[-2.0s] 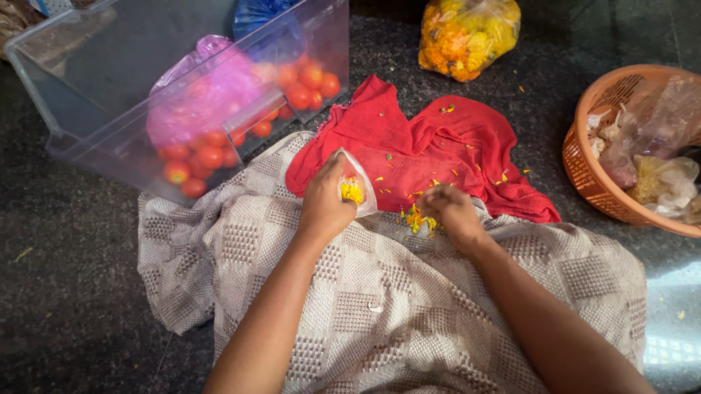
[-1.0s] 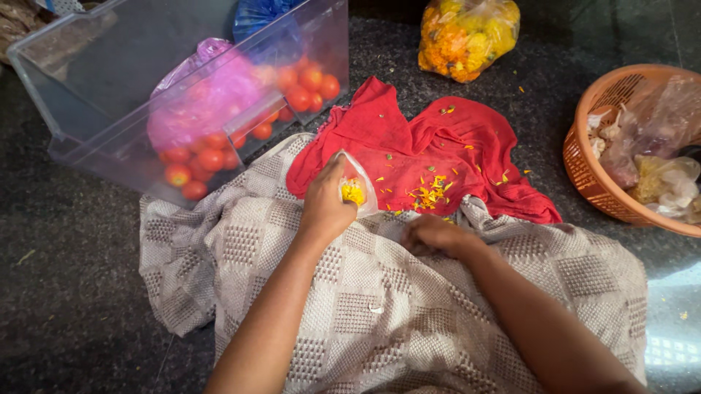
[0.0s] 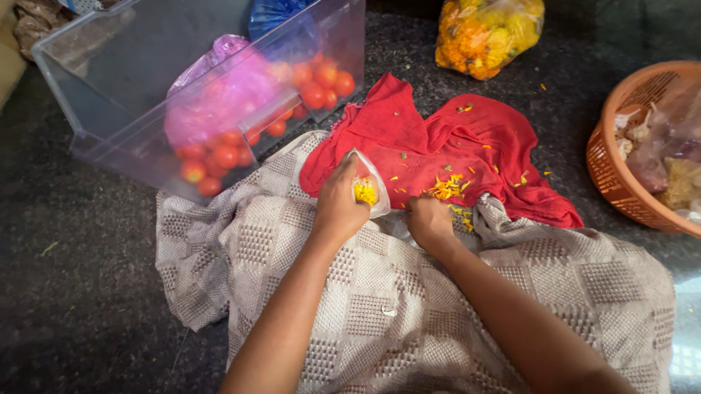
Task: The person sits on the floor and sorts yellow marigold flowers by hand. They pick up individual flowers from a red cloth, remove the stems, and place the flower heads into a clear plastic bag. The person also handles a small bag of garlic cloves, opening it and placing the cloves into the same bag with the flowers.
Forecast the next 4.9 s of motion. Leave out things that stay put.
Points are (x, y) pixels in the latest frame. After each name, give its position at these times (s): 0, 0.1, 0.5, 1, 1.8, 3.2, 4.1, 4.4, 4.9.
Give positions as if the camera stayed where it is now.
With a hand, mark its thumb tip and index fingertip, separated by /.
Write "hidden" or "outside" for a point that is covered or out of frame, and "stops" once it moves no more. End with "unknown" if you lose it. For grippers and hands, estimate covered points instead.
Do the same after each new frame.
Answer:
small clear plastic bag of petals: (368, 186) (367, 187) (367, 186) (351, 170) (332, 162) (343, 167) (330, 162) (334, 164) (335, 169)
left hand: (359, 197)/(352, 155) (358, 197)/(351, 154) (361, 198)/(351, 153) (355, 183)/(330, 142) (340, 175)/(310, 140) (337, 172)/(321, 147) (327, 169)/(303, 143) (330, 171)/(306, 145) (332, 175)/(309, 149)
right hand: (406, 216)/(409, 210) (412, 213)/(412, 210) (434, 186)/(432, 182) (384, 175)/(375, 170) (380, 205)/(381, 199) (379, 203)/(378, 200) (358, 189)/(359, 186) (381, 198)/(379, 199) (382, 205)/(380, 205)

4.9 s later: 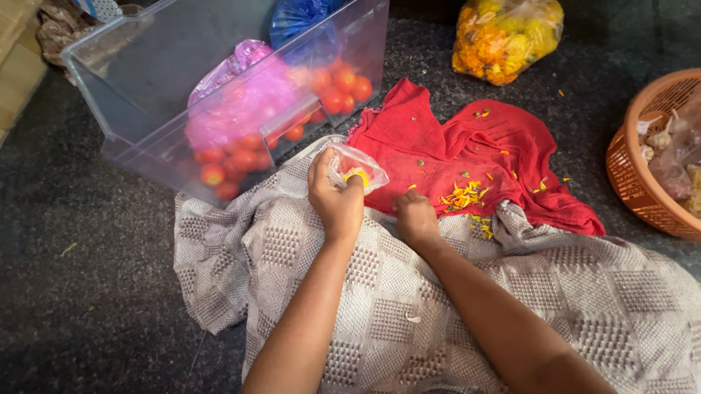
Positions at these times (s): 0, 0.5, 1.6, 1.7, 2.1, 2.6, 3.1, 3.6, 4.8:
small clear plastic bag of petals: (357, 170) (368, 171) (369, 170) (369, 169) (385, 178) (366, 171) (368, 169) (376, 171) (414, 177)
left hand: (353, 176)/(331, 149) (364, 176)/(346, 147) (367, 176)/(352, 145) (367, 176)/(352, 145) (391, 191)/(385, 149) (364, 176)/(346, 143) (366, 175)/(345, 143) (377, 178)/(361, 142) (408, 184)/(396, 148)
right hand: (399, 206)/(397, 206) (415, 183)/(412, 185) (403, 200)/(402, 198) (404, 198)/(403, 196) (404, 186)/(397, 178) (406, 196)/(399, 185) (379, 223)/(376, 198) (462, 193)/(454, 187) (474, 202)/(471, 195)

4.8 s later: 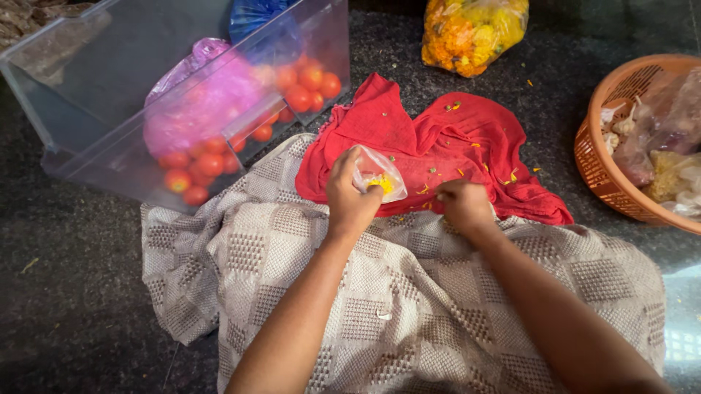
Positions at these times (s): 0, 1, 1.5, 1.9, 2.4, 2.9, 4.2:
small clear plastic bag of petals: (378, 176) (389, 188) (389, 187) (393, 192) (400, 188) (394, 181) (392, 187)
bunch of loose yellow marigold petals: hidden (440, 176) (393, 189) hidden hidden hidden hidden
left hand: (373, 184)/(359, 148) (388, 201)/(380, 155) (392, 206)/(382, 158) (392, 207)/(387, 163) (404, 205)/(399, 161) (397, 189)/(385, 152) (393, 201)/(383, 159)
right hand: (442, 196)/(439, 190) (444, 171)/(442, 164) (401, 189)/(396, 177) (434, 184)/(426, 176) (407, 196)/(399, 192) (475, 205)/(485, 186) (454, 237)/(448, 201)

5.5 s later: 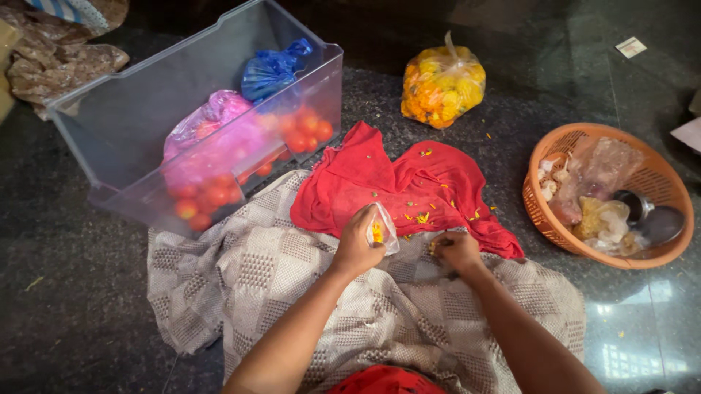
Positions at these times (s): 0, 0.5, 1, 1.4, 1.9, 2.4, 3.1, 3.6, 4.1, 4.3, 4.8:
small clear plastic bag of petals: (381, 229) (377, 230) (337, 230) (349, 229) (350, 231) (348, 231) (350, 232) (350, 230) (346, 228) (342, 225) (347, 229)
left hand: (379, 241)/(376, 205) (376, 250)/(377, 212) (335, 242)/(336, 211) (343, 241)/(343, 208) (345, 245)/(340, 204) (335, 234)/(343, 210) (338, 233)/(341, 209) (341, 233)/(339, 207) (339, 235)/(339, 206) (339, 233)/(338, 205) (341, 236)/(341, 210)
right hand: (436, 249)/(434, 243) (383, 232)/(375, 221) (420, 238)/(420, 234) (408, 248)/(411, 240) (394, 232)/(396, 227) (415, 229)/(415, 222) (396, 247)/(396, 243) (383, 257)/(381, 249) (375, 220)/(374, 216) (351, 226)/(339, 217) (441, 235)/(436, 227)

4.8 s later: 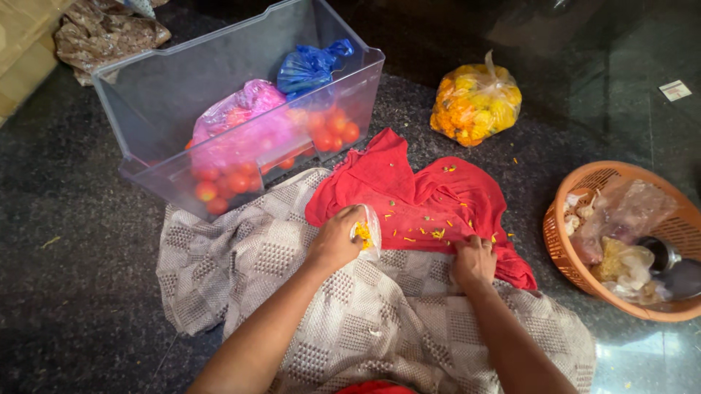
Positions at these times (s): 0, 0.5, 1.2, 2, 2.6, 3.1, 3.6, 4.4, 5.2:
right hand: (458, 253)/(454, 244) (443, 277)/(439, 272) (443, 236)/(437, 230) (435, 233)/(437, 227) (373, 230)/(371, 225) (398, 214)/(393, 208) (388, 221)/(387, 210) (395, 205)/(393, 201) (400, 205)/(400, 204)

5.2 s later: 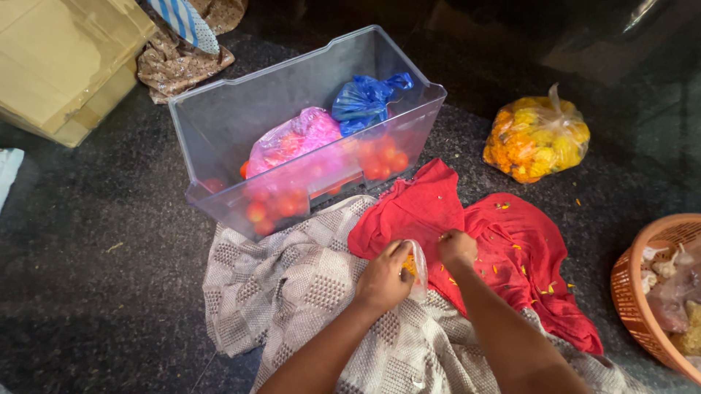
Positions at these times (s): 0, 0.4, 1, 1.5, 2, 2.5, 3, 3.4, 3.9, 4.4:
right hand: (444, 238)/(444, 237) (442, 248)/(440, 243) (432, 261)/(428, 253) (442, 246)/(449, 245) (445, 244)/(442, 242) (431, 253)/(427, 248) (429, 247)/(427, 241) (433, 273)/(431, 271) (472, 277)/(473, 275) (479, 278)/(477, 276)

